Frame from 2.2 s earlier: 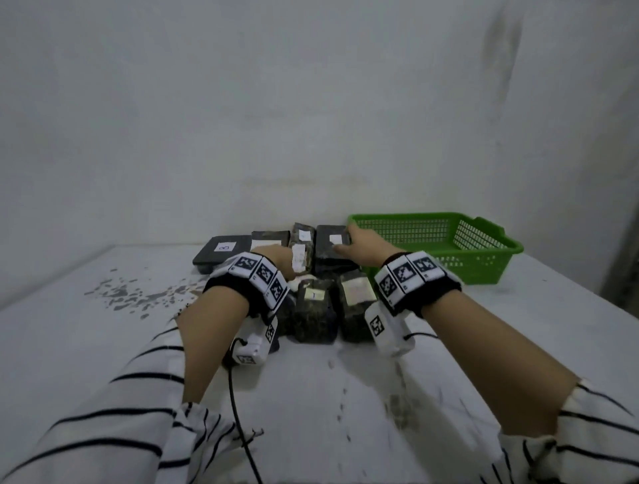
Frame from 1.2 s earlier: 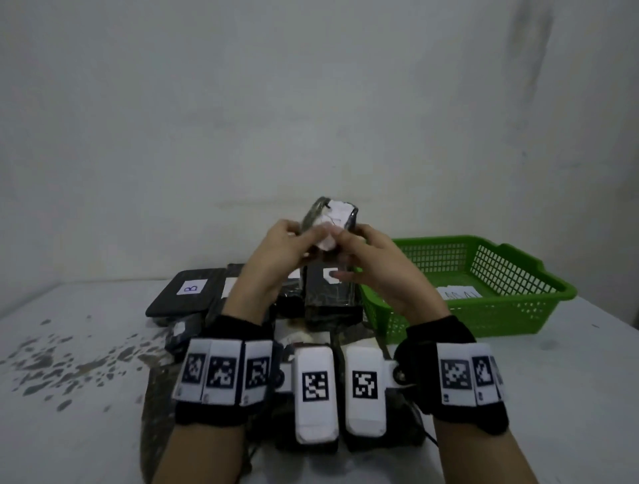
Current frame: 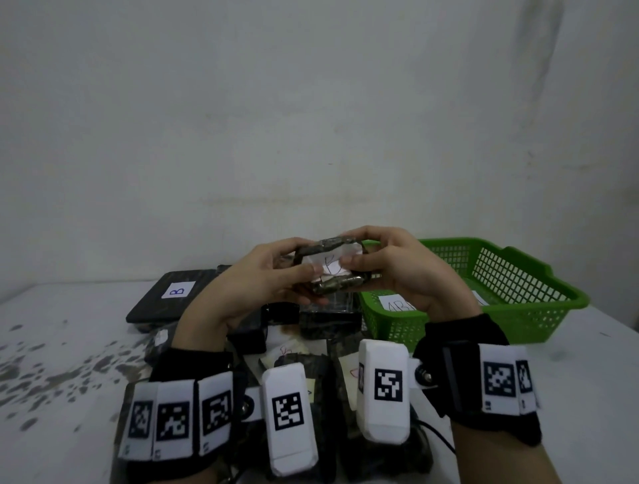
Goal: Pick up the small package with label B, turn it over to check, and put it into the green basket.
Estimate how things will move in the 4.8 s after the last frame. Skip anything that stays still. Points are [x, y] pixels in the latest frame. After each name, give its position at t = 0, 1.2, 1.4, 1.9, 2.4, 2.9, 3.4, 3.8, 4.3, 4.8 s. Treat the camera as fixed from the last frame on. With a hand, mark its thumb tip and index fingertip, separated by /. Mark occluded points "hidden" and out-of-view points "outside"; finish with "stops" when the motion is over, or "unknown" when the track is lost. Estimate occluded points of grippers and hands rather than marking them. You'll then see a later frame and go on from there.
small camouflage package with label B: [330, 265] [312, 251] [310, 244] [319, 244] [317, 248] [317, 249] [317, 250] [315, 250] [325, 243] [323, 253]
left hand: [325, 266]/[332, 250] [312, 255]/[315, 231] [317, 275]/[314, 229] [313, 267]/[312, 239] [309, 264]/[312, 242] [303, 267]/[308, 243] [305, 258]/[300, 231] [317, 270]/[295, 248] [319, 257]/[308, 228] [320, 270]/[322, 237]
right hand: [338, 261]/[334, 245] [329, 276]/[319, 234] [324, 271]/[318, 233] [327, 263]/[325, 239] [324, 267]/[326, 251] [327, 265]/[325, 249] [325, 264]/[322, 250] [331, 255]/[328, 232] [319, 250]/[319, 238] [327, 269]/[325, 237]

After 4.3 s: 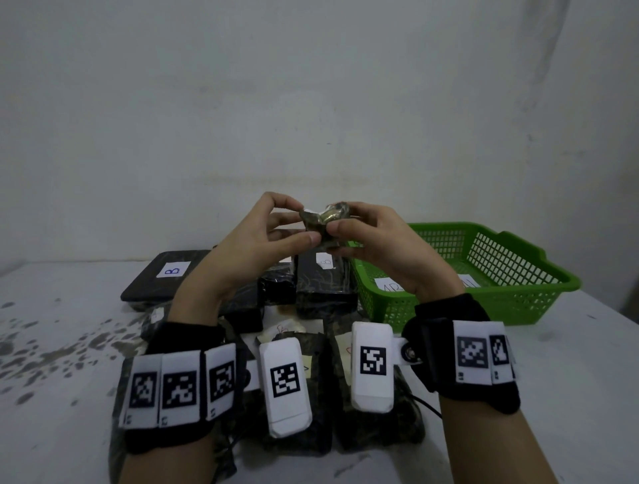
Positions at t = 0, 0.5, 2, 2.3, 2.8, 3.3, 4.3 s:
small camouflage package with label B: [324, 221] [323, 231] [318, 228] [306, 214] [315, 219] [323, 221] [325, 241]
left hand: [319, 234]/[307, 205] [319, 248]/[322, 213] [303, 224]/[307, 206] [326, 225]/[310, 205] [333, 230]/[318, 218] [324, 231]/[317, 214] [310, 240]/[308, 221]
right hand: [318, 227]/[319, 215] [326, 246]/[325, 215] [320, 231]/[334, 219] [308, 251]/[312, 222] [320, 228]/[316, 204] [327, 225]/[315, 211] [336, 231]/[324, 224]

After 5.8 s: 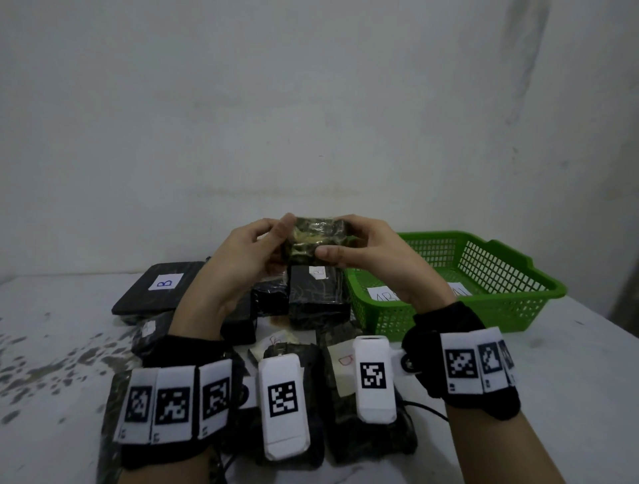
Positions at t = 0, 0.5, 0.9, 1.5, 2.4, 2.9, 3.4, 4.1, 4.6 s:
small camouflage package with label B: [321, 239] [319, 229] [309, 231] [312, 234] [307, 227] [306, 236] [312, 230] [308, 248] [299, 244]
left hand: [298, 214]/[304, 232] [316, 237]/[306, 222] [313, 237]/[306, 218] [302, 244]/[304, 218] [309, 237]/[300, 217] [305, 246]/[302, 226] [293, 238]/[308, 219] [303, 247]/[316, 239] [280, 200]/[316, 240]
right hand: [314, 249]/[316, 229] [320, 233]/[324, 222] [315, 231]/[312, 228] [326, 243]/[322, 222] [324, 230]/[323, 221] [313, 238]/[306, 221] [322, 226]/[316, 214] [309, 243]/[312, 238] [308, 234]/[308, 246]

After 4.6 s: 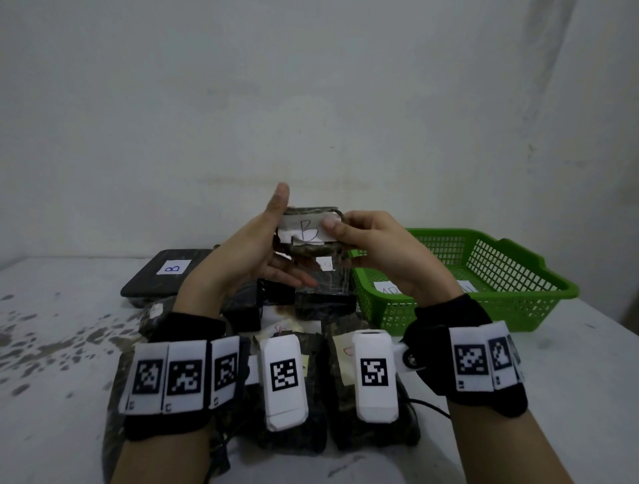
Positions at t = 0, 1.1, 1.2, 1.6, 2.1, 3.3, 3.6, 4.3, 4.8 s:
small camouflage package with label B: [310, 231] [325, 231] [328, 224] [324, 225] [320, 223] [336, 228] [327, 215] [323, 218] [317, 216]
left hand: [293, 184]/[326, 227] [306, 202]/[317, 223] [314, 197]/[321, 215] [329, 224]/[317, 227] [317, 210]/[310, 212] [334, 232]/[332, 237] [307, 201]/[313, 197] [318, 221]/[306, 206] [307, 192]/[306, 191]
right hand: [319, 221]/[318, 234] [326, 245]/[315, 217] [327, 234]/[324, 207] [327, 213]/[323, 213] [324, 223]/[322, 202] [344, 203]/[334, 212] [332, 206]/[331, 204] [329, 232]/[329, 219] [323, 224]/[327, 199]

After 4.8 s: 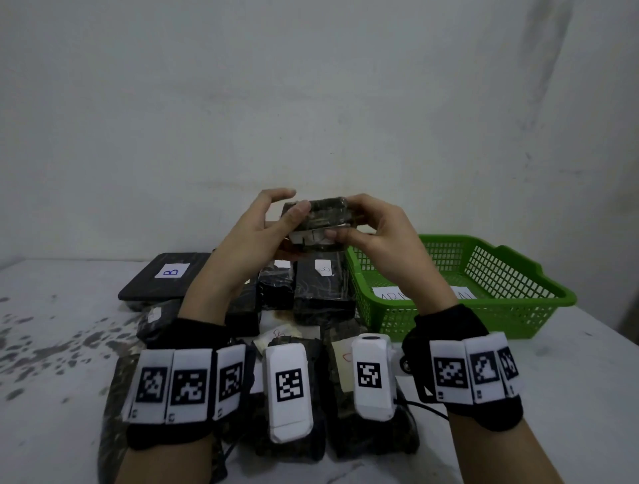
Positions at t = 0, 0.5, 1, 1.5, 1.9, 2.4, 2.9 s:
small camouflage package with label B: [318, 222] [327, 226] [327, 233] [322, 224] [324, 225] [323, 225] [333, 244]
left hand: [308, 198]/[307, 196] [314, 214]/[318, 217] [321, 225]/[314, 219] [309, 209]/[309, 215] [304, 203]/[305, 216] [317, 241]/[322, 192] [313, 208]/[321, 226]
right hand: [324, 230]/[328, 205] [329, 220]/[332, 215] [333, 209]/[337, 224] [332, 215]/[327, 208] [319, 244]/[330, 216] [343, 199]/[327, 224] [350, 213]/[341, 252]

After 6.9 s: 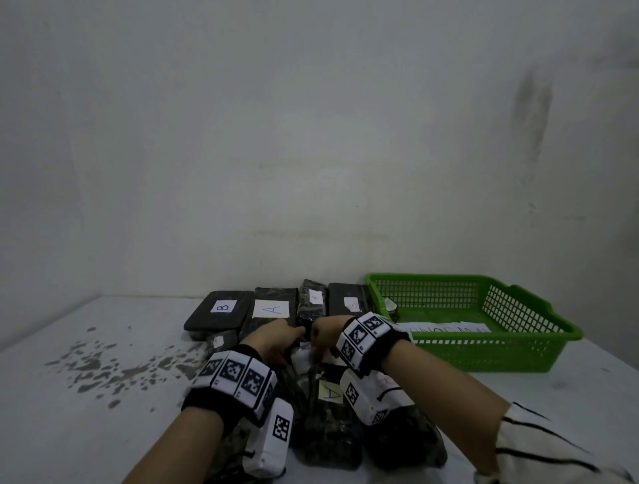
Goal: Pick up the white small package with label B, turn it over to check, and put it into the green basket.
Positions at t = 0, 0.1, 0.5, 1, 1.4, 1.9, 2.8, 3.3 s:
small white package with red label B: [303, 356] [307, 343] [352, 279] [363, 283] [358, 275] [356, 266] [366, 273] [361, 277]
left hand: [305, 327]/[299, 345] [311, 323]/[299, 338] [339, 281]/[340, 276] [345, 289]/[345, 284] [343, 270]/[345, 259] [352, 287]/[345, 250] [357, 290]/[356, 259] [354, 290]/[355, 264]

